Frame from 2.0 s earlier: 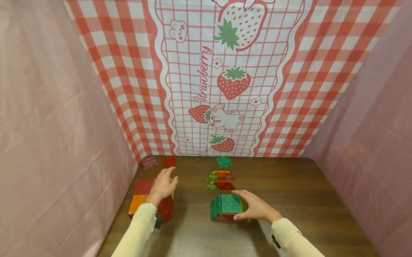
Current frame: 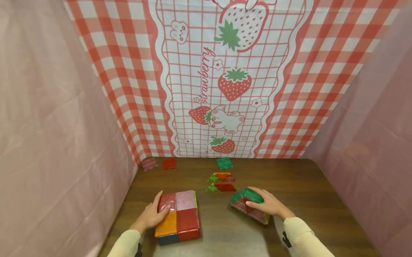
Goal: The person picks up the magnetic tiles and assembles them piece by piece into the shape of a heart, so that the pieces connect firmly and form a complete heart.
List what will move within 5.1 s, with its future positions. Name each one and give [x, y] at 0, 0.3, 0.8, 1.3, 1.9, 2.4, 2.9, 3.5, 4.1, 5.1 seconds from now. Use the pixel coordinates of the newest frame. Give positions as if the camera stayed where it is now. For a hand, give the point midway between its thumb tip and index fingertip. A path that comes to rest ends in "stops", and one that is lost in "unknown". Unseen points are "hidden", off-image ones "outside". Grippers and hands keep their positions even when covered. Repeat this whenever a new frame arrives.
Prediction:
multicolored square magnetic tile box: [178, 216] [200, 221] [241, 221] [258, 211] [269, 206] [270, 204] [277, 200] [282, 199] stops
green-sided trapezoid magnetic tile block: [250, 205] [261, 201] [263, 203] [275, 194] [289, 190] [291, 189] [300, 185] stops
red square magnetic tile: [169, 163] [169, 163] [169, 163] [169, 163] [169, 163] [169, 163] [169, 163] [169, 163] [170, 163] [182, 202]
left hand: [170, 198] [190, 206] [227, 208] [244, 199] [254, 194] [235, 206] [199, 194] [179, 175] [179, 171] [195, 210]
right hand: [252, 193] [267, 190] [271, 191] [286, 188] [266, 192] [264, 197] [270, 192] [232, 184] [229, 188] [234, 193]

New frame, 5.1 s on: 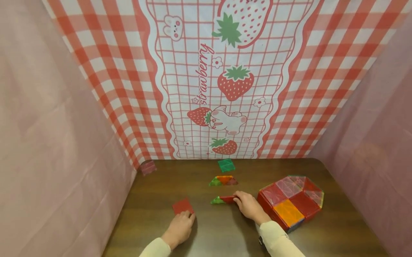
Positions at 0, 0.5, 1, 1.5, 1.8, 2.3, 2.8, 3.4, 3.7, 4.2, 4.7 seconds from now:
red square magnetic tile: [183, 208] [189, 209] [202, 198] [208, 197] stops
red and green trapezoid tile panel: [225, 200] [225, 199] [225, 201] [223, 208] stops
orange and green trapezoid tile panel: [224, 181] [224, 181] [224, 181] [224, 181] [224, 181] [224, 181] [223, 180] [223, 182] [225, 186] [223, 189] [223, 190]
left hand: [196, 216] [196, 209] [208, 195] [215, 197] stops
right hand: [237, 198] [236, 197] [236, 199] [232, 205] [232, 206] [230, 197] [232, 175] [234, 181] [235, 184] [232, 188] [233, 189]

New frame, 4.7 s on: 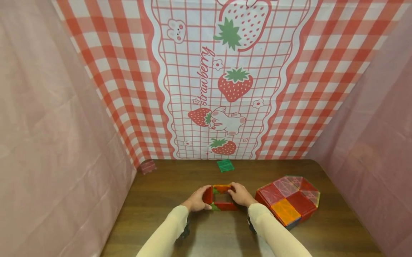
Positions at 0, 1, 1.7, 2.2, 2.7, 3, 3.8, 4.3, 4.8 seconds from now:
pink square magnetic tile: [149, 167] [149, 167] [148, 166] [152, 169] [172, 183] [185, 192] [204, 190] [221, 194] [222, 195]
left hand: [215, 196] [213, 195] [163, 172] [163, 181] unknown

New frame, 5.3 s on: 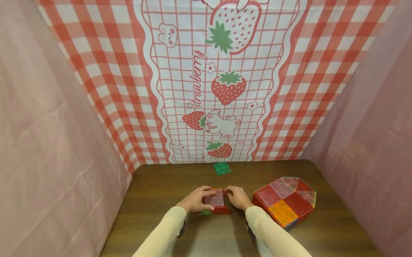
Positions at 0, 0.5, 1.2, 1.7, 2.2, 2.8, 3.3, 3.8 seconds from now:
pink square magnetic tile: [215, 198] [206, 198] [200, 199] stops
green square magnetic tile: [222, 168] [222, 168] [222, 169] [226, 178] [224, 186] [223, 187] [218, 189] [213, 197]
red and green trapezoid tile panel: [216, 211] [209, 211] [203, 211] stops
orange and green trapezoid tile panel: [218, 189] [211, 190] [205, 190] [206, 190] [206, 190] [206, 190] [205, 189] hidden
left hand: [218, 199] [210, 199] [205, 199] stops
right hand: [229, 192] [228, 173] [220, 175] [225, 189] [226, 186] [225, 183] [220, 188] [214, 196]

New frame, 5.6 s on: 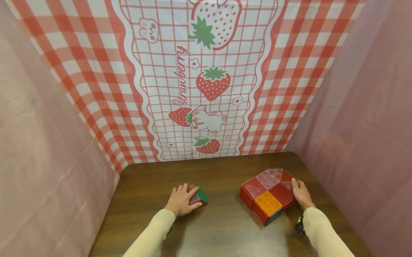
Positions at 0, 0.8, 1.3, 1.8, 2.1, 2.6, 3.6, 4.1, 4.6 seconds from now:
multicolored square magnetic tile box: [266, 198] [240, 204] [223, 208] stops
green-sided trapezoid magnetic tile block: [282, 178] [252, 179] [232, 182] [231, 182] [231, 182] [231, 182] [230, 180] [229, 179] [226, 178]
green square magnetic tile: [202, 196] [198, 173] [206, 180] hidden hidden hidden [203, 182] stops
left hand: [204, 195] [196, 177] [201, 180] [200, 184] [202, 188] [203, 182] [199, 182] stops
right hand: [298, 178] [264, 176] [242, 177] [245, 179] [245, 186] [245, 185] [246, 183] [238, 176] [223, 175]

